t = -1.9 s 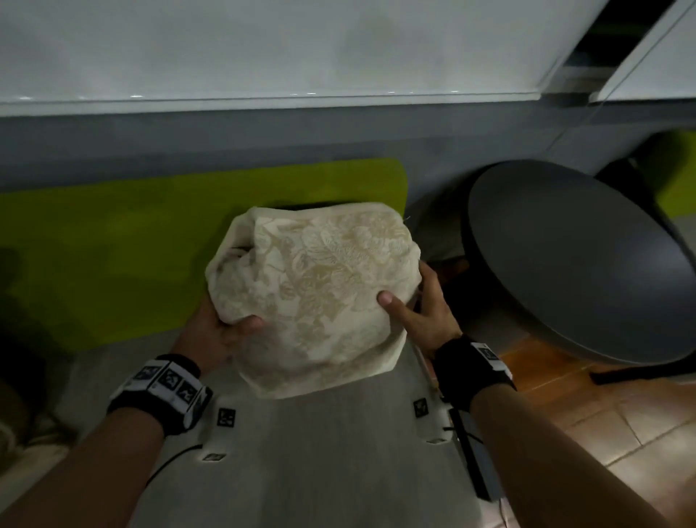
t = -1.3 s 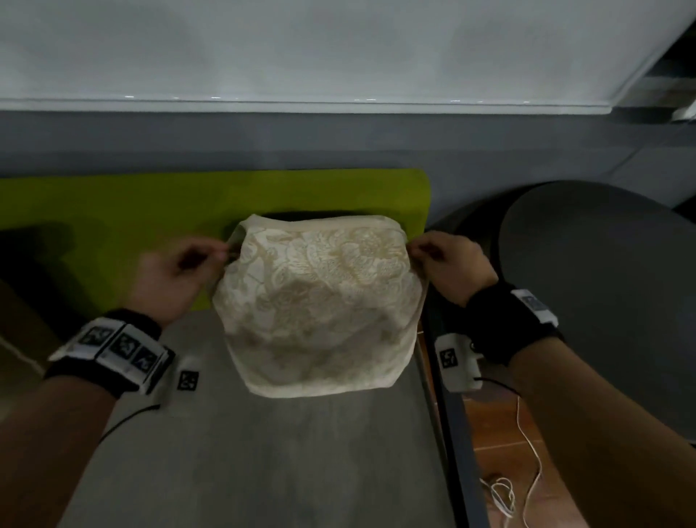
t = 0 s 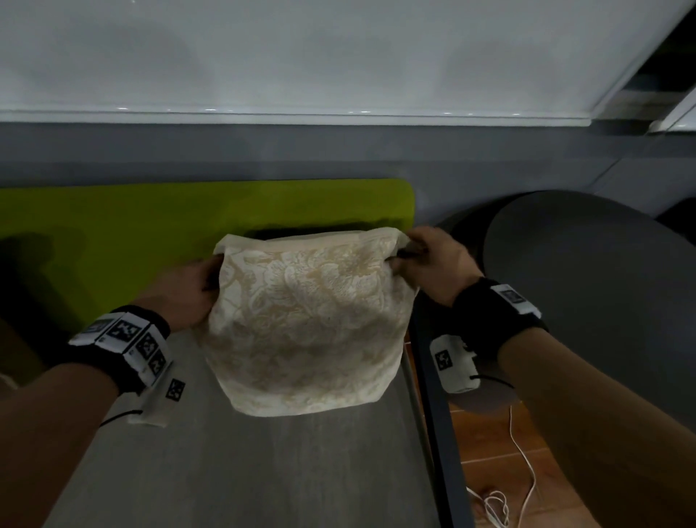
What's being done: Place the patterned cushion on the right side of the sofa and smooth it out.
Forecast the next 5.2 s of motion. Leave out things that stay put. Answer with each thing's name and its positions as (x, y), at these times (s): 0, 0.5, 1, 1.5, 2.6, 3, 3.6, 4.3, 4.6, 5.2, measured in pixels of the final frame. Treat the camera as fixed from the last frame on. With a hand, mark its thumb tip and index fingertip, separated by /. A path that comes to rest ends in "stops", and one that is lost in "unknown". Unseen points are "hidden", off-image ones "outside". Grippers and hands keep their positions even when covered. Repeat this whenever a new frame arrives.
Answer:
cream floral patterned cushion: (310, 320) (307, 322) (297, 314) (299, 321) (293, 307) (280, 312) (293, 285) (288, 292) (293, 307) (294, 306)
left hand: (230, 282)/(235, 262) (226, 286)/(228, 271) (138, 233)/(140, 252) (141, 243)/(109, 210) (137, 254)/(127, 262) (167, 279)/(148, 243) (267, 260)/(254, 222) (252, 272)/(232, 234) (159, 229)/(145, 229) (104, 243)/(138, 247)
right hand: (393, 261)/(402, 245) (387, 259)/(389, 245) (435, 217)/(436, 224) (425, 229)/(428, 223) (440, 240)/(450, 233) (357, 312)/(358, 278) (323, 250)/(344, 210) (401, 222)/(417, 205) (432, 215)/(422, 223) (429, 231)/(419, 232)

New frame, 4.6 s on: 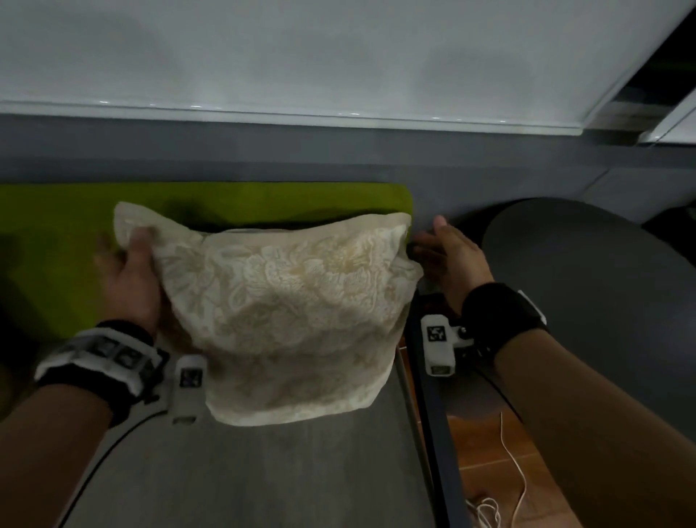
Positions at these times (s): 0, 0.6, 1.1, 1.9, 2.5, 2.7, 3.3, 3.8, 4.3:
cream floral patterned cushion: (288, 316) (291, 315) (290, 316) (288, 301) (283, 318) (286, 319) (289, 316) (279, 317) (286, 320)
left hand: (144, 232)/(127, 232) (82, 247)/(120, 251) (141, 289)/(145, 298) (250, 259)/(226, 230) (110, 252)/(109, 263) (129, 279)/(151, 279) (161, 319)/(169, 329) (192, 294)/(190, 260) (192, 240)/(176, 237)
right hand: (433, 221)/(422, 229) (430, 237)/(419, 238) (421, 278)/(419, 285) (324, 257)/(339, 222) (430, 258)/(432, 265) (420, 275)/(414, 268) (404, 297)/(408, 302) (349, 304)/(352, 265) (391, 228)/(401, 221)

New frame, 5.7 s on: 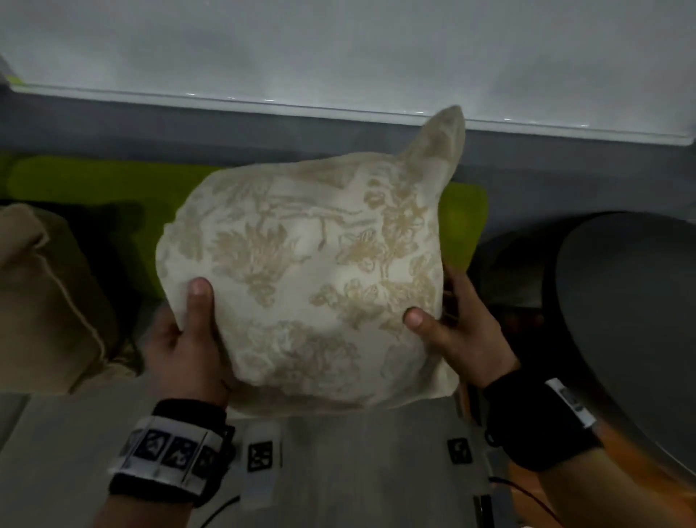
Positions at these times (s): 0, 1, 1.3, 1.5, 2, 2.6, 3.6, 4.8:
cream floral patterned cushion: (313, 281) (359, 306) (364, 308) (371, 309) (375, 316) (380, 307) (369, 303) (374, 301)
left hand: (197, 282)/(203, 284) (297, 306)/(272, 270) (324, 304)/(286, 258) (311, 292)/(280, 266) (300, 266)/(311, 271) (288, 227)/(294, 236) (210, 201)/(219, 205) (240, 261)/(230, 252)
right hand: (404, 316)/(431, 249) (422, 364)/(448, 293) (416, 363)/(464, 279) (433, 359)/(491, 283) (483, 284)/(468, 276) (479, 289)/(474, 281) (543, 239)/(536, 247) (527, 292)/(550, 275)

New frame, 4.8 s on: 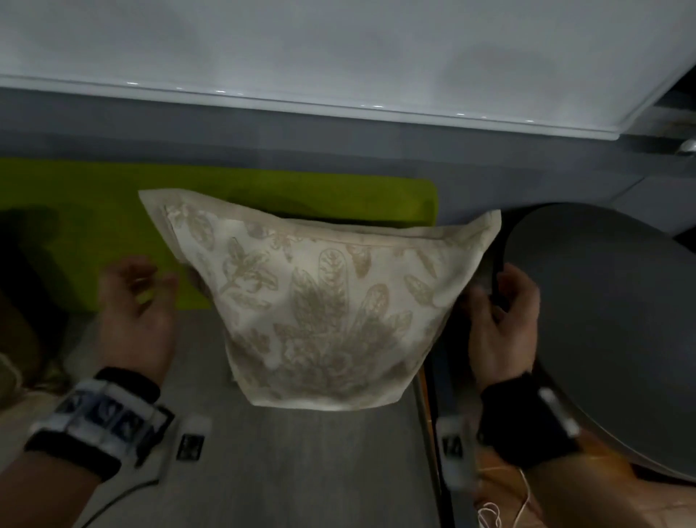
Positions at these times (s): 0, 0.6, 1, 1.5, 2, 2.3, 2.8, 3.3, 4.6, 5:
cream floral patterned cushion: (324, 305) (339, 281) (333, 285) (328, 308) (323, 307) (325, 305) (330, 304) (329, 302) (320, 308) (327, 309)
left hand: (171, 271)/(158, 262) (331, 297)/(327, 254) (330, 304)/(323, 255) (199, 250)/(206, 245) (165, 254)/(182, 250) (174, 259)/(174, 266) (168, 164)/(170, 171) (255, 266)/(248, 221) (414, 216)/(393, 206) (189, 209)/(198, 205)
right hand: (473, 287)/(495, 269) (355, 274)/(365, 232) (451, 255)/(488, 235) (450, 291)/(449, 290) (462, 271)/(452, 266) (484, 249)/(484, 260) (500, 208)/(500, 224) (402, 296)/(409, 252) (482, 246)/(497, 218) (491, 224)/(488, 230)

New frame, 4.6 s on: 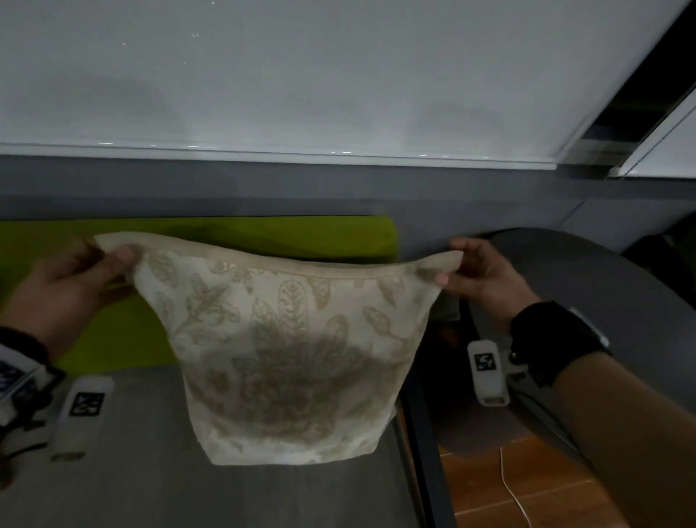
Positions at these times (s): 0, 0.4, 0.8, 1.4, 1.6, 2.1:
cream floral patterned cushion: (285, 354) (285, 356) (280, 351) (282, 346) (302, 348) (295, 351)
left hand: (375, 252)/(356, 243) (139, 264)/(151, 259) (119, 264)/(138, 260) (114, 276)/(137, 272) (182, 394)/(169, 326) (239, 418)/(196, 357)
right hand: (435, 278)/(448, 251) (440, 258)/(441, 262) (433, 254)/(431, 259) (424, 280)/(424, 274) (387, 404)/(393, 331) (365, 372)/(392, 326)

